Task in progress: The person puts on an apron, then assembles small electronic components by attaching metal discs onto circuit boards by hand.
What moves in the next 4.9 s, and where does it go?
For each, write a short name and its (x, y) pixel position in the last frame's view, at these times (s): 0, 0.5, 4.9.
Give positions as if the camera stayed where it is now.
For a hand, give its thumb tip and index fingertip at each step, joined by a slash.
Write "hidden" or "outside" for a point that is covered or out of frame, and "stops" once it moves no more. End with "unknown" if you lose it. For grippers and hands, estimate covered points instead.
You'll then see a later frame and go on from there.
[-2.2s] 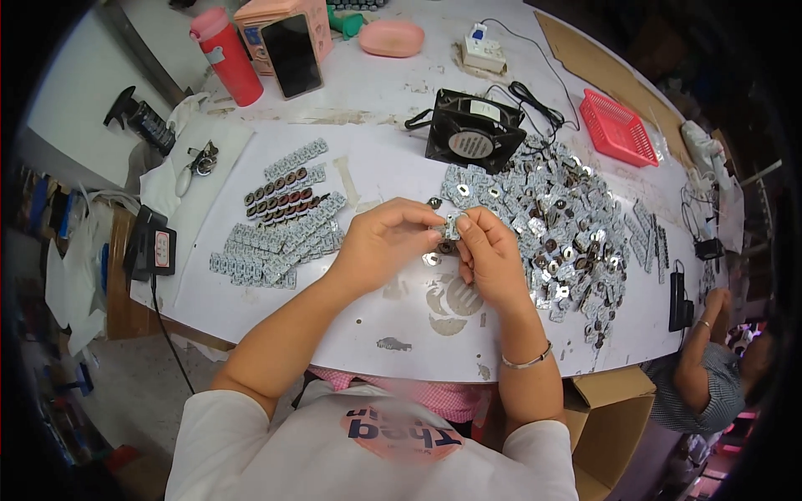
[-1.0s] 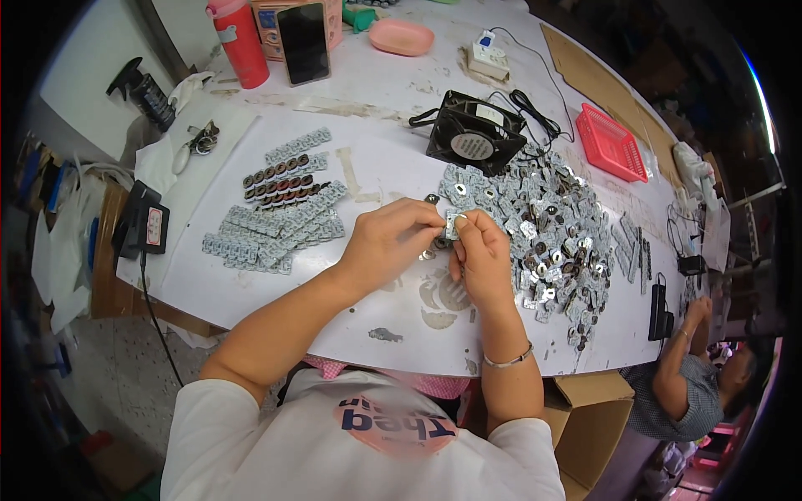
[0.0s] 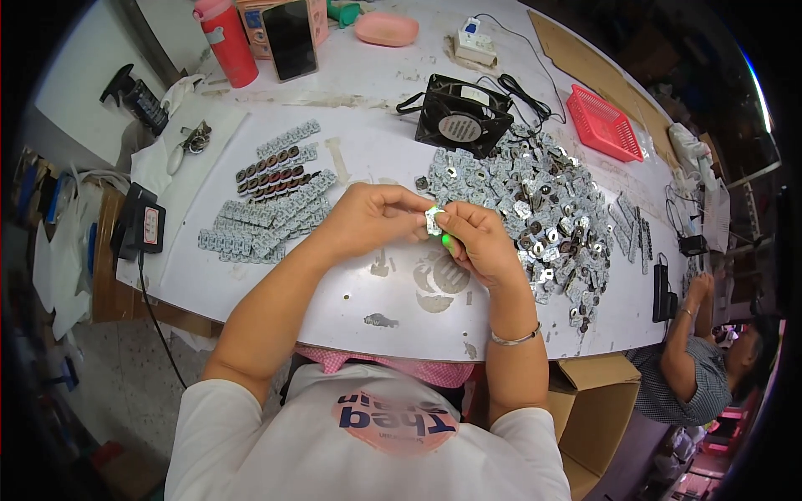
left hand: (418, 218)/(429, 207) (426, 221)/(425, 206) (325, 191)/(322, 174)

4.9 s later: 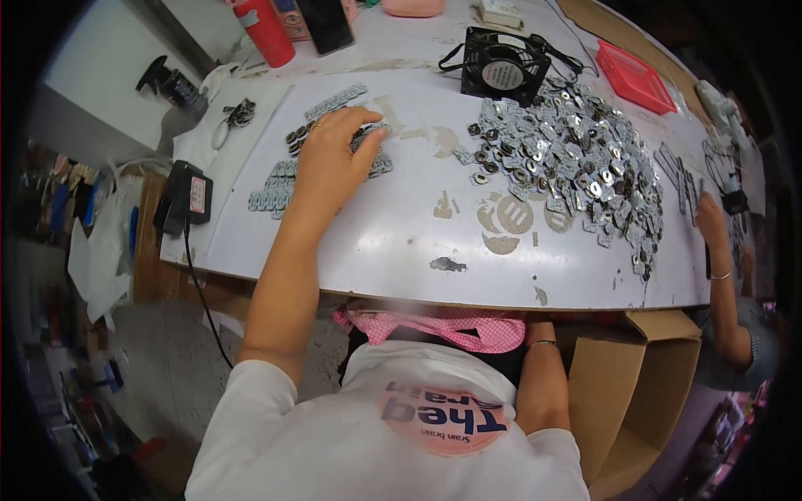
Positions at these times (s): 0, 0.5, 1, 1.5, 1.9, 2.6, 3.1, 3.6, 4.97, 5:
grey circuit board strip: (363, 133) (371, 136) (366, 117) (483, 149) (480, 160) (468, 173) (458, 150) (464, 155) (470, 161) (468, 161)
left hand: (382, 135)/(378, 120) (378, 143)/(368, 132) (360, 119)/(363, 116) (501, 163)/(500, 141) (482, 169)/(483, 154) (472, 180)/(471, 172) (477, 151)/(476, 136) (479, 154)/(483, 139) (486, 164)/(487, 150) (485, 165)/(486, 152)

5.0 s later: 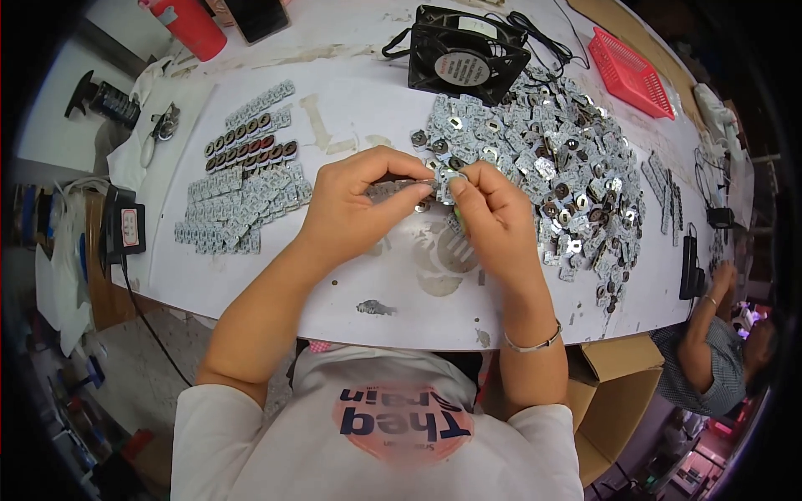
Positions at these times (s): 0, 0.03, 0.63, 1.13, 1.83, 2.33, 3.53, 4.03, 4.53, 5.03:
grey circuit board strip: (401, 188) (400, 187) (399, 182) (409, 182) (414, 184) (419, 182) (430, 182) (437, 183) (430, 190) (442, 183)
small round metal disc: (457, 178) (457, 176) (482, 166) (455, 177) (462, 169) (457, 172) stops
right hand: (457, 180)/(452, 197) (455, 181)/(450, 197) (475, 165)/(474, 179) (456, 180)/(448, 200) (464, 172)/(458, 191) (457, 173)/(454, 194) (461, 180)/(456, 198) (458, 179)/(450, 192) (452, 194)/(446, 206) (459, 174)/(458, 197)

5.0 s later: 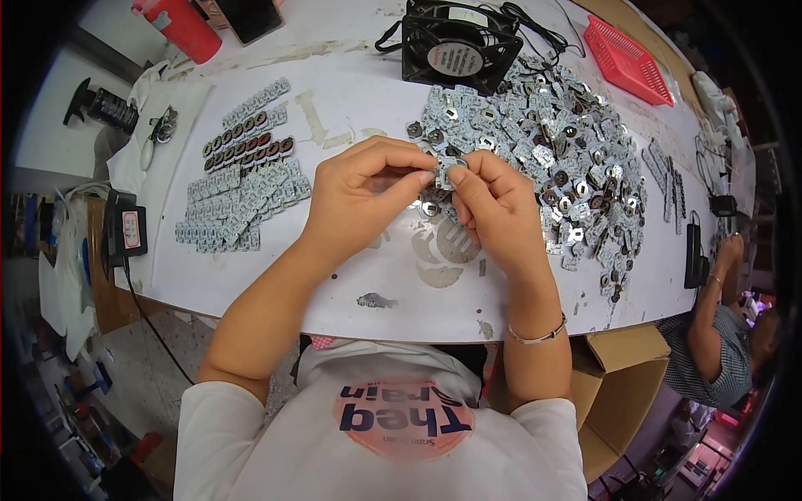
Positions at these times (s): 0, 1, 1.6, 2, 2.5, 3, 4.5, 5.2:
circuit board strip with dark discs: (262, 153) (262, 153) (262, 153) (262, 153) (276, 149) (334, 132) (398, 180) (409, 172)
small round metal disc: (457, 165) hidden hidden hidden (396, 180) (441, 163) (455, 165) (456, 160)
left hand: (422, 181)/(427, 158) (425, 188)/(433, 170) (426, 180)/(433, 161) (440, 197)/(438, 183) (278, 158)/(285, 129) (347, 141)/(348, 97) (417, 190)/(419, 171) (420, 175)/(424, 158)
right hand: (458, 163)/(457, 187) (449, 186)/(447, 206) (459, 176)/(454, 199) (463, 172)/(468, 193) (398, 189)/(382, 179) (446, 167)/(430, 158) (454, 172)/(452, 187) (453, 168)/(449, 179)

